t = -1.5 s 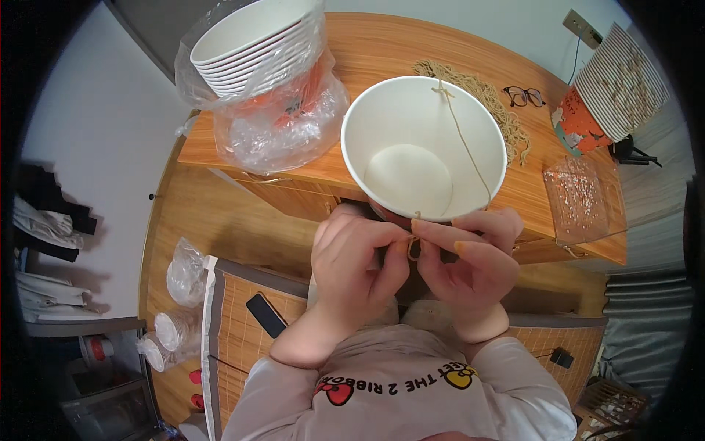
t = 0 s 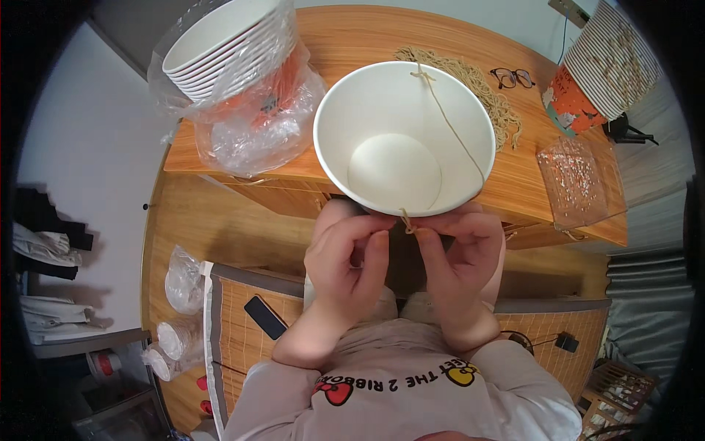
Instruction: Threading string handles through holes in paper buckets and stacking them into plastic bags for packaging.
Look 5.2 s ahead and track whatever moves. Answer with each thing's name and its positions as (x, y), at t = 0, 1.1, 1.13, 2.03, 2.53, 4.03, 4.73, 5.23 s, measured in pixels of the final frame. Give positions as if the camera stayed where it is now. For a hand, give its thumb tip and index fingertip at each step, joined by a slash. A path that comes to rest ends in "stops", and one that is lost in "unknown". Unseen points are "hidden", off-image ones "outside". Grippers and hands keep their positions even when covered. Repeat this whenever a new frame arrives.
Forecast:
orange paper bucket with white interior: (404, 141) (403, 138) (404, 138) (412, 128) (413, 128) hidden hidden (617, 27)
left hand: (378, 230)/(380, 224) (395, 228)/(393, 216) (397, 228)/(394, 216) (402, 218)/(400, 210) (419, 227)/(420, 217) (360, 250)/(394, 257) (281, 182)/(315, 220) (209, 189)/(234, 235)
right hand: (414, 232)/(440, 224) (410, 234)/(438, 222) (410, 234)/(439, 221) (409, 232)/(428, 218) (417, 250)/(426, 239) unknown

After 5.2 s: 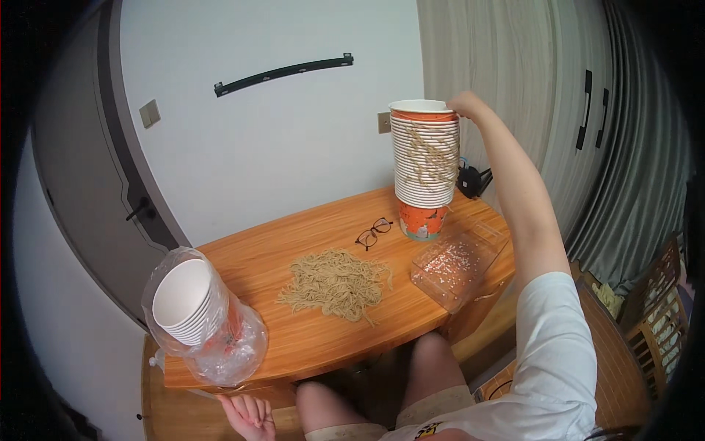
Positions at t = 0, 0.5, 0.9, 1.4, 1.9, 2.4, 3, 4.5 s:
short stack of paper buckets: (198, 308) (198, 308) (200, 302) (199, 304) (197, 302) (133, 259) (177, 325) (172, 318)
tall stack of paper buckets with string handles: (424, 174) (424, 174) (424, 174) (424, 174) (424, 174) (424, 174) (424, 174) (409, 101)
clear plastic bag: (226, 347) (226, 347) (226, 347) (226, 347) (226, 350) (252, 343) (267, 340) (267, 340)
left hand: (213, 395)/(241, 419) (182, 393)/(193, 388) (195, 317)/(199, 307) (198, 311)/(197, 309) (199, 328)/(191, 316) (112, 309)/(91, 281) (185, 350)/(163, 336) (420, 171)/(339, 136)
right hand: (447, 109)/(452, 112) (446, 116)/(447, 115) (459, 120)/(456, 117) (424, 280)/(420, 257) (267, 362)/(264, 305) (289, 352)/(299, 293) (438, 202)/(467, 164) (463, 124)/(436, 108)

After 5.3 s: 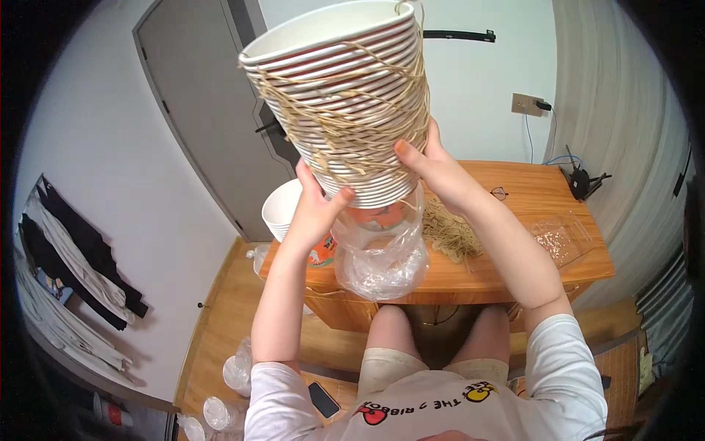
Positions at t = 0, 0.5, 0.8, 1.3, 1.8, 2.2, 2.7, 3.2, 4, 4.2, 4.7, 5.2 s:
tall stack of paper buckets with string handles: (350, 116) (366, 162) (369, 178) (369, 187) (369, 187) (369, 187) (369, 187) (369, 187) (369, 191) (371, 185) (377, 185) (381, 193)
clear plastic bag: (380, 257) (380, 257) (380, 257) (380, 257) (384, 271) (379, 242) (370, 214) (368, 189) (363, 158) (361, 150) (376, 147) (381, 202)
left hand: (357, 186)/(314, 152) (368, 221)/(339, 194) (370, 235)/(343, 207) (352, 253)/(335, 226) (384, 280)/(373, 247) (384, 254)/(352, 218) (351, 249)/(301, 189) (336, 231)/(331, 216) (329, 219)/(339, 206) (328, 201)/(333, 187) (315, 185)/(305, 177) (361, 247)/(357, 230)
right hand: (396, 138)/(412, 105) (397, 186)/(416, 160) (399, 202)/(414, 176) (423, 223)/(429, 197) (417, 249)/(417, 232) (428, 200)/(405, 198) (453, 185)/(433, 171) (426, 204)/(409, 198) (423, 195)/(405, 189) (423, 176)/(405, 175) (456, 147)/(440, 143) (425, 213)/(422, 196)

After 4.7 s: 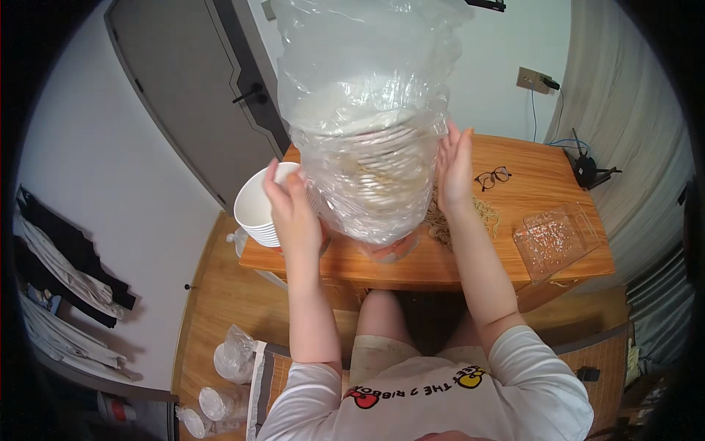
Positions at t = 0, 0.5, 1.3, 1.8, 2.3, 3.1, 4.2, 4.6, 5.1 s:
tall stack of paper buckets with string handles: (370, 168) (372, 172) (357, 161) (541, 72) (614, 77) (623, 68) (524, 73) (494, 138) (504, 157)
clear plastic bag: (369, 121) (372, 183) (375, 204) (505, 127) (590, 117) (586, 92) (468, 89) (460, 142) (468, 161)
left hand: (294, 171)/(282, 158) (350, 233)/(345, 212) (386, 253)/(344, 208) (532, 166)/(487, 104) (611, 117)/(582, 57) unknown
right hand: (467, 127)/(445, 118) (424, 198)/(420, 177) (391, 248)/(425, 172) (542, 161)/(575, 112) (624, 100)/(639, 81) unknown

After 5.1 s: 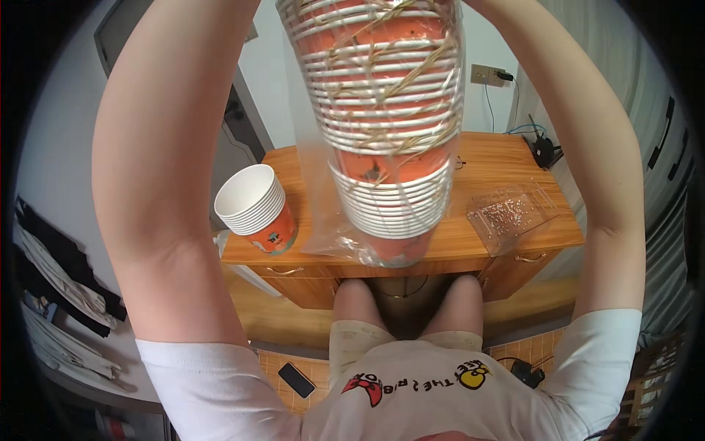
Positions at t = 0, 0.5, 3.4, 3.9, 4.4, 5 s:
tall stack of paper buckets with string handles: (382, 123) (350, 164) hidden hidden (481, 87) (503, 122)
clear plastic bag: (372, 138) (346, 145) hidden hidden (514, 71) (536, 90)

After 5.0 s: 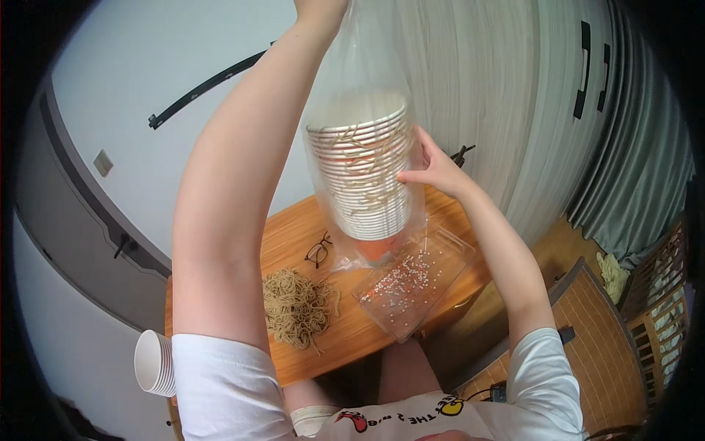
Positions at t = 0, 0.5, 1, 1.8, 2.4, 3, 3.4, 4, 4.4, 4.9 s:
tall stack of paper buckets with string handles: (363, 176) (358, 183) (354, 188) (361, 184) (363, 178) (370, 184) (359, 184) (368, 184) stops
clear plastic bag: (366, 143) (341, 136) (347, 133) (352, 177) (367, 234) stops
left hand: outside (237, 41)/(203, 30) (313, 180)/(310, 161) (316, 166)/(319, 154) (287, 170)/(288, 156) (372, 159)/(367, 153) (346, 150)/(352, 150) (358, 182)/(373, 152) (358, 209)/(378, 185) (355, 212)/(371, 188)
right hand: (400, 177)/(406, 124) (425, 103)/(411, 88) (404, 155)/(399, 147) (409, 136)/(399, 121) (429, 127)/(417, 113) (359, 157)/(364, 154) (349, 132)/(377, 138) (429, 124)/(420, 123) (403, 141)/(392, 132) (425, 166)/(430, 157)

